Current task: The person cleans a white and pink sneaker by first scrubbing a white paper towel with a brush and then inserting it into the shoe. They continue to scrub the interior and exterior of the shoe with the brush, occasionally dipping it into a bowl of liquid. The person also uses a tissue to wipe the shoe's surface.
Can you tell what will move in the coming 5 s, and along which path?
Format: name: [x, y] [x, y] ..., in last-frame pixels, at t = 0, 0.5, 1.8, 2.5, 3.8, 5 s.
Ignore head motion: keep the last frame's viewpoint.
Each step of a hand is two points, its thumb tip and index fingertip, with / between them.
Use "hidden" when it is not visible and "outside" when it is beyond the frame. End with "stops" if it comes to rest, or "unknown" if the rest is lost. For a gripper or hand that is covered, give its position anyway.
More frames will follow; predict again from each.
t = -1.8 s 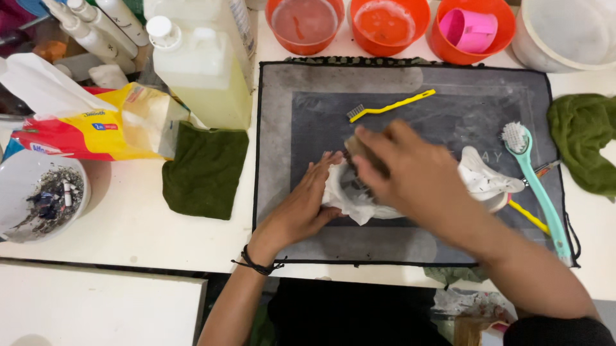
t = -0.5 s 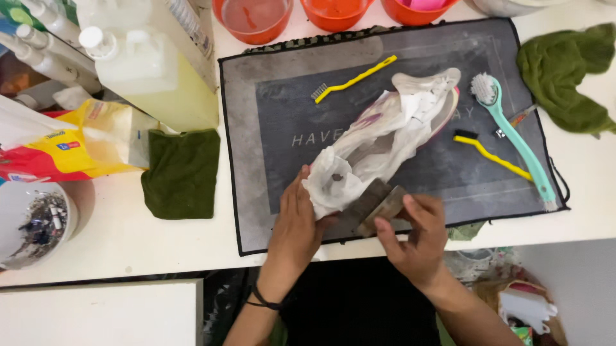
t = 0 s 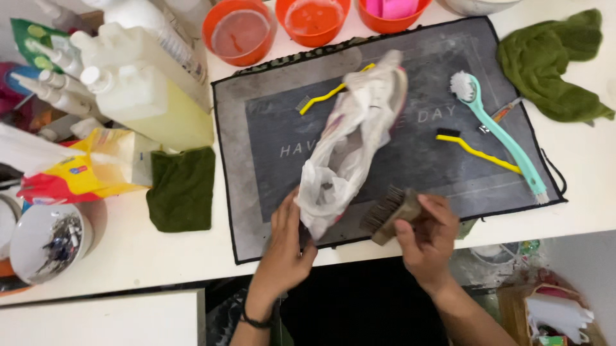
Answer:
white and pink sneaker: [352, 146] [355, 143] [368, 139] [352, 160] [355, 180] [348, 171]
wooden scrub brush: [393, 215] [461, 226] [428, 173] [474, 215] [512, 188] [461, 205]
left hand: [314, 246]/[308, 197] [358, 241]/[339, 207] [384, 217]/[391, 194] [395, 206]/[382, 201] [378, 221]/[398, 225] [391, 207]/[400, 194]
right hand: [400, 231]/[421, 209] [461, 247]/[493, 223] [422, 167]/[417, 150] [468, 230]/[479, 198] [479, 192]/[485, 161] [443, 212]/[473, 197]

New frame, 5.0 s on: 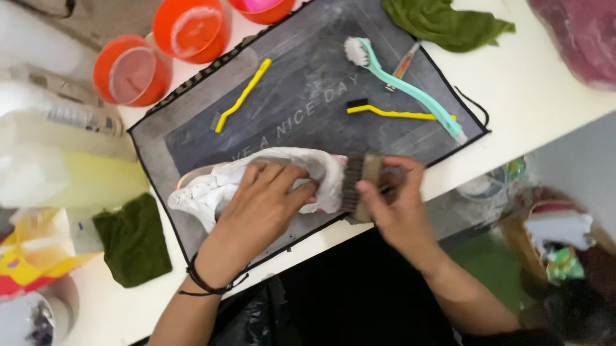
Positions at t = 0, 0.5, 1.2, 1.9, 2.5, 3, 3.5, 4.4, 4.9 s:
white and pink sneaker: [258, 185] [261, 182] [221, 216] [220, 204] [225, 197] stops
wooden scrub brush: [363, 187] [365, 148] [354, 144] stops
white tissue sheet: hidden hidden outside outside outside outside [251, 307] [230, 182] [208, 178]
left hand: [306, 207]/[311, 193] [182, 189]/[214, 184] [261, 281]/[261, 270] [184, 226]/[186, 223] outside outside [155, 327]/[175, 321] [210, 239]/[179, 223] [218, 238]/[183, 220]
right hand: [366, 192]/[390, 168] [369, 189]/[371, 179] [309, 265]/[299, 247] [254, 184]/[259, 187] [320, 152]/[317, 152] [269, 293]/[247, 246] [285, 253]/[280, 246] [267, 160]/[272, 111] [246, 194]/[251, 148]

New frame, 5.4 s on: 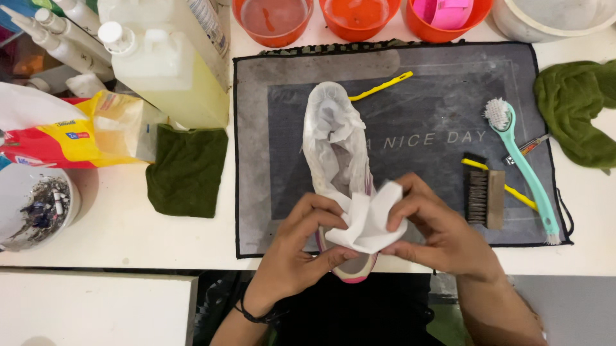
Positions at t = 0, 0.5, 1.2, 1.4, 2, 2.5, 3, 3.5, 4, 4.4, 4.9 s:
white and pink sneaker: [342, 178] [342, 177] [342, 182] [355, 173] [353, 175] [353, 175] [353, 184] [347, 179] [352, 182] [351, 185] [348, 171]
wooden scrub brush: [485, 198] [485, 198] [485, 198] [475, 199] outside outside outside [360, 188] [399, 181] [391, 194] [342, 208]
white tissue sheet: [368, 221] [355, 237] [347, 206] [369, 191] [392, 206] [381, 202] [365, 204] [342, 194] [350, 198] [348, 202] [347, 181]
left hand: [353, 258]/[347, 236] [350, 268]/[347, 256] [344, 223]/[336, 222] [369, 208]/[361, 202] [382, 236]/[370, 176] [369, 217]/[384, 208] [347, 208]/[359, 199] [326, 204]/[344, 186] [312, 196]/[341, 174] [308, 196]/[337, 178] [292, 200]/[333, 169]
right hand: [390, 254]/[390, 233] [384, 270]/[360, 260] [482, 193]/[500, 177] [483, 214]/[496, 204] [398, 7]/outside outside outside [370, 229]/[371, 194] [410, 203]/[421, 168] [397, 205]/[396, 173] [349, 240]/[335, 216]

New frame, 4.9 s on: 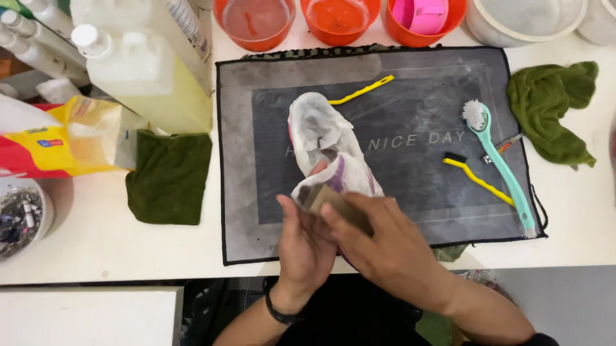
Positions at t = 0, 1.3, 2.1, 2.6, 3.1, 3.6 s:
white and pink sneaker: [337, 171] [342, 182] [357, 183] [363, 194] [359, 193] [343, 185]
wooden scrub brush: [333, 208] [382, 207] [436, 209] [506, 230] [472, 193] [440, 174]
white tissue sheet: [337, 181] [328, 209] [390, 247] [397, 261] [395, 248] [395, 248]
left hand: [282, 202]/[322, 170] [308, 219]/[333, 186] [371, 290]/[404, 259] [385, 292]/[398, 270] [299, 210]/[335, 194] [287, 154]/[297, 158]
right hand: [340, 240]/[326, 216] [374, 234]/[355, 216] [444, 219]/[462, 190] [520, 244]/[549, 226] [482, 208]/[501, 180] [439, 186]/[454, 161]

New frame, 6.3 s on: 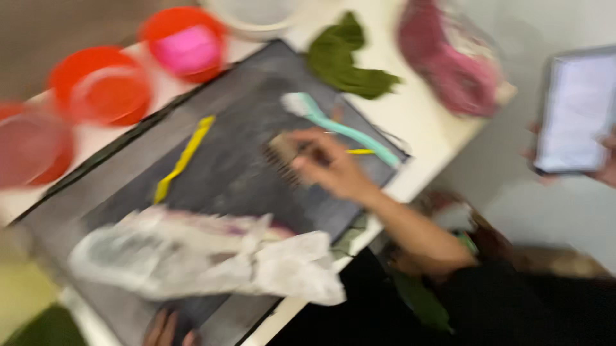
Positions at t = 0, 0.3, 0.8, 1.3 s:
wooden scrub brush: [289, 160] [103, 91] [84, 79] hidden
left hand: [190, 336]/[176, 317] [189, 339]/[172, 321] [178, 338]/[171, 317] [181, 339]/[169, 318]
right hand: [298, 168]/[293, 144] [122, 104]/[93, 76] [97, 86]/[70, 73] unknown

